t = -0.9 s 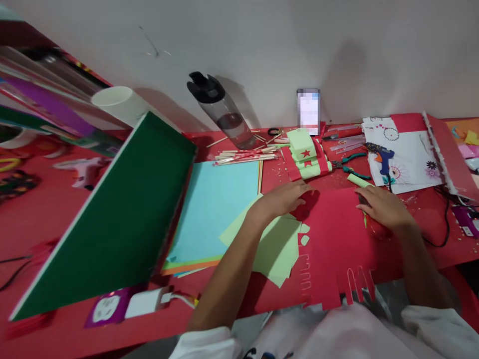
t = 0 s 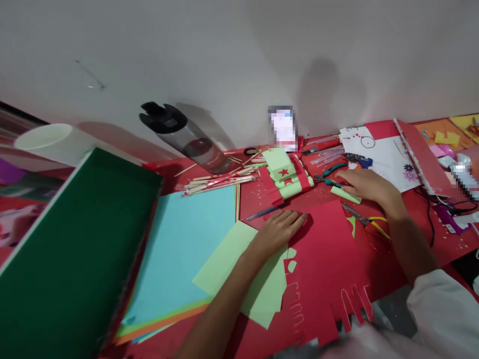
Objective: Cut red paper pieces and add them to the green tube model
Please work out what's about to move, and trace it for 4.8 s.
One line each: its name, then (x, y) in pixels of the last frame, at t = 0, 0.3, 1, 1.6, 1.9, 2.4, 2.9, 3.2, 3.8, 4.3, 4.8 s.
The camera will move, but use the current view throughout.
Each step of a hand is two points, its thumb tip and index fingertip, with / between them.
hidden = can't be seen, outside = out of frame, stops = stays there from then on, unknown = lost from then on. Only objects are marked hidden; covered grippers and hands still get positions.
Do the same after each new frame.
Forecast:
blue-grey pen: (263, 212) (263, 212) (274, 210) (287, 209) (295, 206) (314, 203) (316, 205) (318, 203) (322, 199) stops
small clear pen cap: (251, 218) (251, 218) (261, 213) (274, 214) (278, 213) hidden hidden hidden (253, 207) stops
left hand: (295, 225)/(306, 219) (293, 226)/(306, 220) (263, 214)/(263, 214) (276, 217)/(278, 214) (281, 219)/(281, 214) (273, 257)/(274, 247) (253, 233)/(255, 232) (257, 218)/(268, 216) (296, 218)/(298, 216) (290, 219)/(295, 217) (283, 229)/(298, 220)
right hand: (343, 188)/(338, 185) (330, 184)/(323, 181) (306, 204)/(298, 206) (274, 223)/(266, 211) (279, 205)/(275, 203) (303, 200)/(300, 199) (305, 202)/(302, 200) (307, 200)/(304, 198) (313, 195)/(311, 195) stops

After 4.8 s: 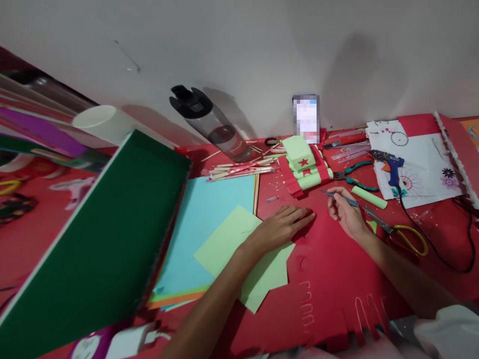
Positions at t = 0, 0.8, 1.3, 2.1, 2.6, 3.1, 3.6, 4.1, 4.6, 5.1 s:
blue-grey pen: (341, 198) (339, 202) (337, 203) (333, 211) stops
left hand: (299, 224)/(314, 218) (318, 250)/(320, 228) (315, 246)/(319, 228) (316, 245)/(317, 224) (317, 245)/(316, 225) (316, 245)/(317, 224) (316, 244)/(316, 225) (314, 242)/(315, 225) (312, 240)/(314, 225) (310, 239)/(315, 225)
right hand: (333, 195)/(330, 194) (329, 200)/(326, 200) (327, 202)/(324, 201) (321, 212)/(322, 213) (321, 212)/(322, 214) (321, 213)/(324, 215) stops

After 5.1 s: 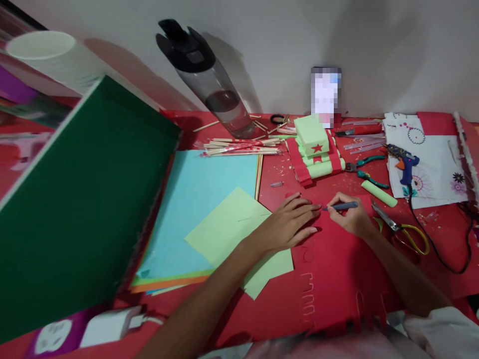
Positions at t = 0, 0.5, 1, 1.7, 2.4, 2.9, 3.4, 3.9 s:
left hand: (316, 231)/(320, 216) (316, 230)/(319, 215) (313, 225)/(318, 215) (312, 223)/(317, 216) (311, 221)/(315, 218) (312, 219)/(312, 218) stops

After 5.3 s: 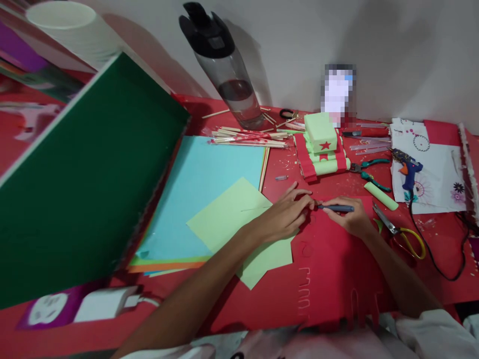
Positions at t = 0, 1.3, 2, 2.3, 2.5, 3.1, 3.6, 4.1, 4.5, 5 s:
blue-grey pen: (336, 207) (336, 204) (333, 194) (332, 195) (331, 195) (332, 196) (332, 194) (334, 195) (334, 194) (336, 192)
left hand: (305, 211)/(312, 212) (329, 233)/(320, 209) (329, 234)/(321, 210) (330, 235)/(321, 210) (330, 235)/(321, 210) (328, 232)/(321, 209) (327, 229)/(320, 208) stops
right hand: (326, 210)/(323, 209) (329, 202)/(321, 203) (321, 198)/(321, 200) (321, 199)/(320, 201) (320, 199)/(319, 201) (320, 198)/(319, 201) (320, 197)/(320, 199) (321, 197)/(320, 199) (322, 196)/(321, 199) (324, 194)/(324, 197)

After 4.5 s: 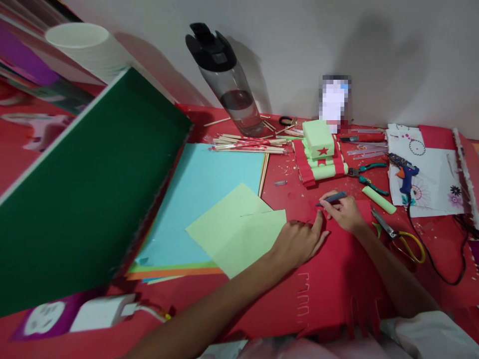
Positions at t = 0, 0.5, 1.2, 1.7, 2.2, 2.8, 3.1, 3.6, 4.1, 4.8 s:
blue-grey pen: (332, 198) (334, 196) (335, 195) (337, 196) (336, 196) (335, 197) (334, 198) (346, 190) (343, 192) (343, 194)
small red paper circle: (320, 209) (320, 209) (320, 209) (320, 209) (320, 209) (320, 209) (320, 209) (320, 214) (314, 207) (308, 207)
left hand: (325, 232)/(318, 212) (324, 231)/(318, 212) (324, 230)/(318, 211) (323, 230)/(318, 212) (323, 230)/(318, 212) (322, 229)/(317, 213) (321, 229)/(316, 214) (316, 225)/(313, 215) (316, 211)/(312, 207) (302, 206)/(301, 207)
right hand: (320, 200)/(320, 203) (322, 198)/(322, 202) (323, 198)/(324, 202) (325, 197)/(327, 202) (325, 197)/(327, 202) (325, 198)/(326, 202) (324, 198)/(325, 202) (334, 190)/(333, 194) stops

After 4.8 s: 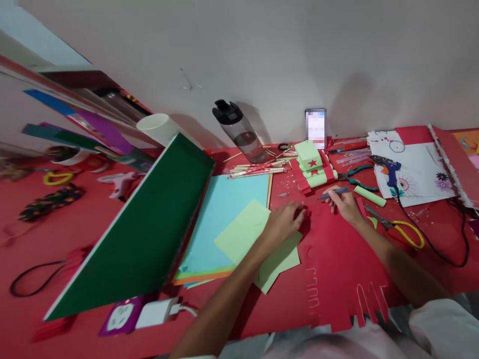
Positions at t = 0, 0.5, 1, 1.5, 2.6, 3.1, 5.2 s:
blue-grey pen: (335, 193) (332, 195) (326, 197) (323, 197) (321, 197) (316, 198) (281, 195)
small clear pen cap: (284, 194) (282, 197) hidden hidden (291, 199) (297, 202) hidden
left hand: (303, 210)/(303, 213) (282, 201)/(278, 200) (286, 198)/(288, 198) (289, 202)/(291, 201) (287, 200)/(292, 196) (294, 204)/(301, 202) (319, 213)/(320, 214)
right hand: (327, 191)/(325, 195) (325, 192)/(330, 194) (324, 195)/(325, 196) (323, 197)/(325, 195) (323, 196)/(323, 195) (322, 198)/(320, 196) (330, 213)/(328, 212)

